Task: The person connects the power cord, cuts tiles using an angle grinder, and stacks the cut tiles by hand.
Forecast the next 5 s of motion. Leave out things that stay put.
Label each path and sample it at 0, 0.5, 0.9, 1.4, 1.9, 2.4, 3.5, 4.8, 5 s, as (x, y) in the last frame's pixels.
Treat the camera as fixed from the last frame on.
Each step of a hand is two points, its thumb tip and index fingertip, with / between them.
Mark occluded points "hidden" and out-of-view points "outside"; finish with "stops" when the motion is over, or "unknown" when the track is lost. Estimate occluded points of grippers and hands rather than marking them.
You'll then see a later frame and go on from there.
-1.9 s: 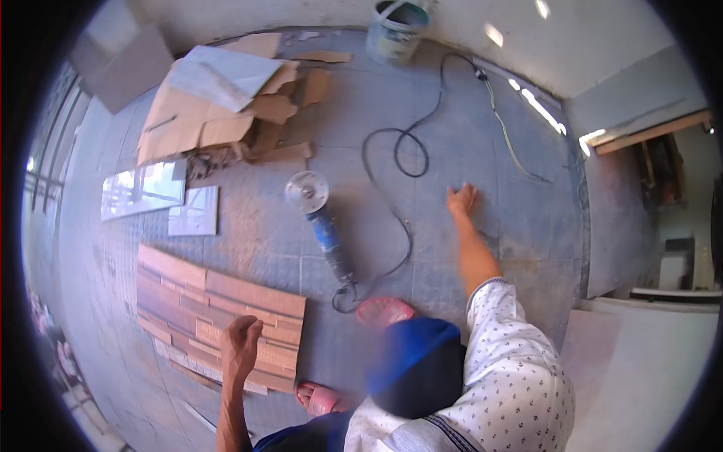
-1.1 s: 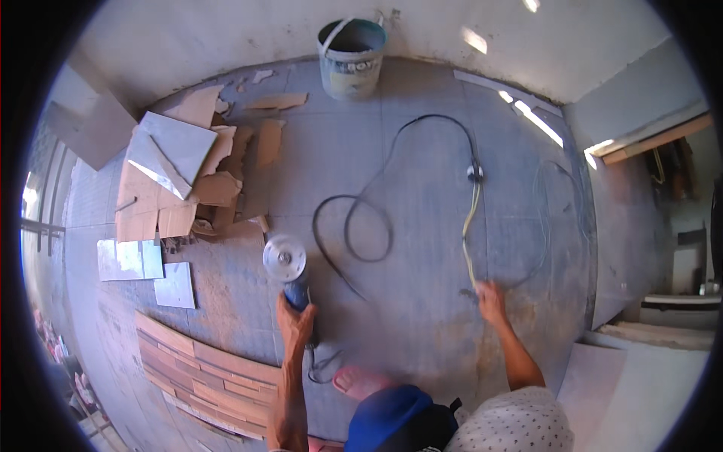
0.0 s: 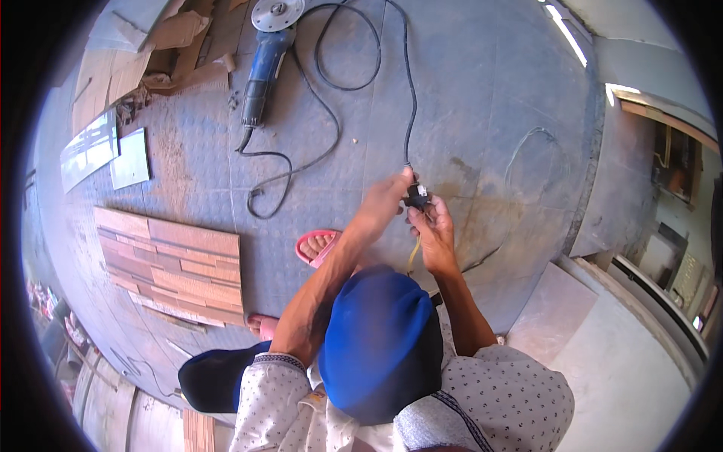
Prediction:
extension cord with black and white socket: (417, 198) (407, 203) (369, 182) (336, 161) hidden hidden hidden hidden hidden
yellow angle grinder: hidden (189, 396) (189, 396) (189, 396) (189, 396) (189, 396) (245, 377) (281, 390) (284, 388)
left hand: (406, 171)/(412, 182) (384, 135)/(391, 157) (300, 148)/(285, 137) (215, 388)/(217, 389) (242, 373)/(244, 373) (209, 395)/(210, 392) (265, 393)/(264, 392) (221, 398)/(222, 388) (207, 434)/(198, 419)
right hand: (413, 204)/(420, 189) (406, 215)/(407, 199) (371, 188)/(373, 170) (341, 174)/(323, 145) (190, 332)/(175, 335) (225, 361)/(200, 359) (219, 360)/(205, 359) (191, 398)/(193, 394) (220, 421)/(219, 416)

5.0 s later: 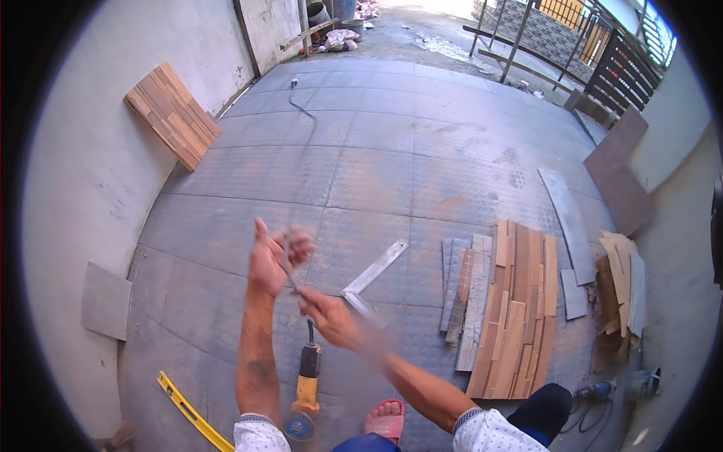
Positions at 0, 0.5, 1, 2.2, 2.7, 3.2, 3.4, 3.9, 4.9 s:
extension cord with black and white socket: hidden hidden hidden (540, 426) outside outside outside outside outside
left hand: (266, 221)/(301, 225) (232, 298)/(236, 291) (204, 334)/(204, 335) (550, 419)/(541, 416) (552, 451)/(558, 440) outside outside outside (552, 378)/(559, 356)
right hand: (305, 290)/(298, 280) (459, 147)/(427, 158) (563, 186)/(549, 185) (537, 425)/(551, 424) outside/(553, 450) outside outside outside outside

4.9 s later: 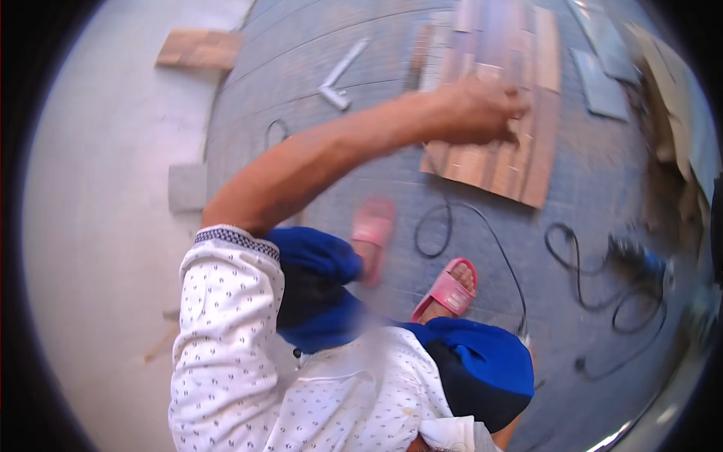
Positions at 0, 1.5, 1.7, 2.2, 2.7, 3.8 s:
yellow angle grinder: hidden (152, 93) (183, 87) (399, 28) hidden (427, 6)
left hand: (506, 143)/(521, 112) (147, 114)/(153, 104) (151, 115)/(174, 95) (318, 133)/(305, 112) outside (442, 18)/(437, 25)
right hand: (526, 338)/(526, 328) (215, 120)/(222, 106) (191, 100)/(210, 80) (342, 47)/(366, 28) outside (433, 48)/(435, 41)

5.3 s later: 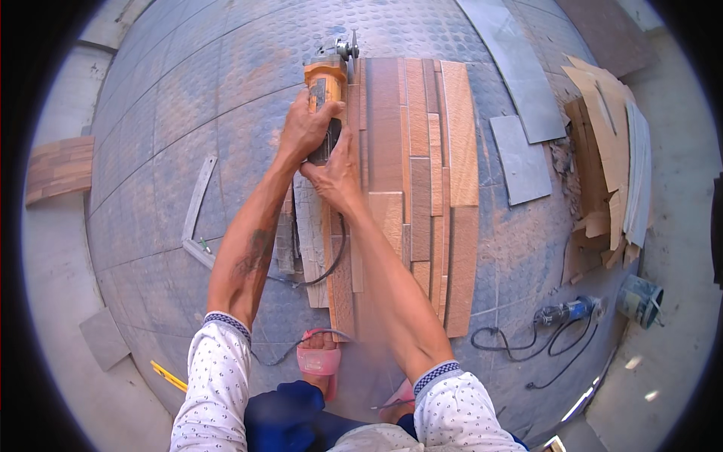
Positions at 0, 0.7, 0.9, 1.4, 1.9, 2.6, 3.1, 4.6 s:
yellow angle grinder: (325, 94) (326, 95) (326, 93) (326, 91) (327, 90) (324, 92) (325, 101) (325, 114)
left hand: (339, 98)/(322, 98) (339, 99)/(320, 98) (339, 98)/(320, 97) (345, 103)/(315, 88) (342, 88)/(311, 89) (337, 89)/(313, 94) (339, 98)/(309, 102) (341, 112)/(306, 110)
right hand: (303, 159)/(340, 121) (303, 159)/(339, 122) (302, 157)/(337, 121) (305, 157)/(337, 124) (301, 146)/(340, 120) (293, 145)/(331, 129) (295, 164)/(331, 145) (301, 179)/(334, 152)

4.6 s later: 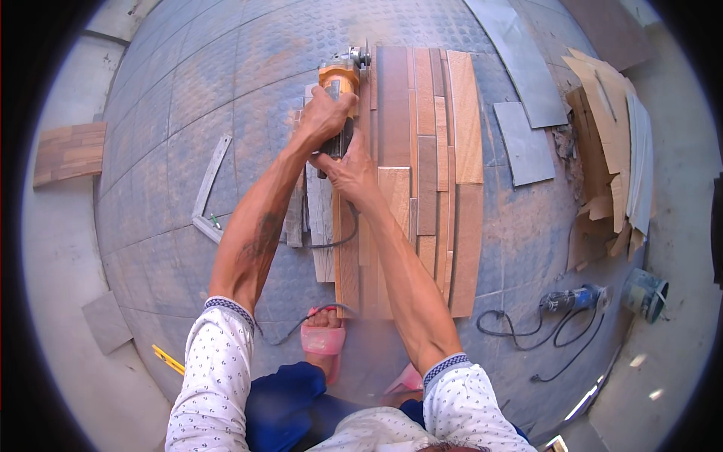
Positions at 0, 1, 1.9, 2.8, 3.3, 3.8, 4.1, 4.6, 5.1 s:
yellow angle grinder: (338, 95) (337, 116) (336, 131) (334, 144) (333, 156) (335, 162) (333, 165) (332, 172) (333, 183)
left hand: (353, 93)/(320, 93) (351, 112)/(320, 111) (350, 130)/(318, 126) (351, 144)/(318, 138) (349, 155)/(317, 145) (349, 162)/(315, 154) (349, 166)/(315, 156) (348, 174)/(314, 164) (349, 185)/(313, 174)
right hand: (314, 150)/(346, 129) (309, 174)/(341, 149) (314, 195)/(343, 164) (308, 213)/(339, 178) (308, 225)/(340, 190) (309, 233)/(337, 202) (309, 238)/(337, 207) (308, 245)/(335, 213) (309, 253)/(339, 220)

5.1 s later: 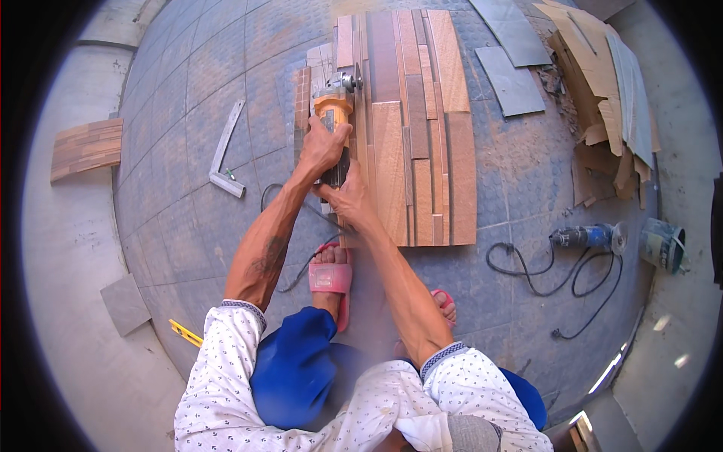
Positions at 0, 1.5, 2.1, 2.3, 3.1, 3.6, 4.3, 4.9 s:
yellow angle grinder: (333, 121) (332, 146) (333, 159) (333, 159) (336, 173) (335, 182) (137, 300) (255, 250)
left hand: (347, 121)/(317, 120) (348, 145)/(317, 143) (348, 161)/(318, 158) (348, 161)/(319, 159) (350, 177)/(320, 174) (349, 185)/(322, 184) (149, 298)/(145, 292) (267, 251)/(261, 240)
right hand: (313, 179)/(341, 154) (317, 206)/(341, 180) (317, 225)/(344, 190) (317, 226)/(343, 194) (323, 240)/(345, 206) (320, 252)/(346, 213) (226, 293)/(231, 258) (355, 245)/(356, 252)

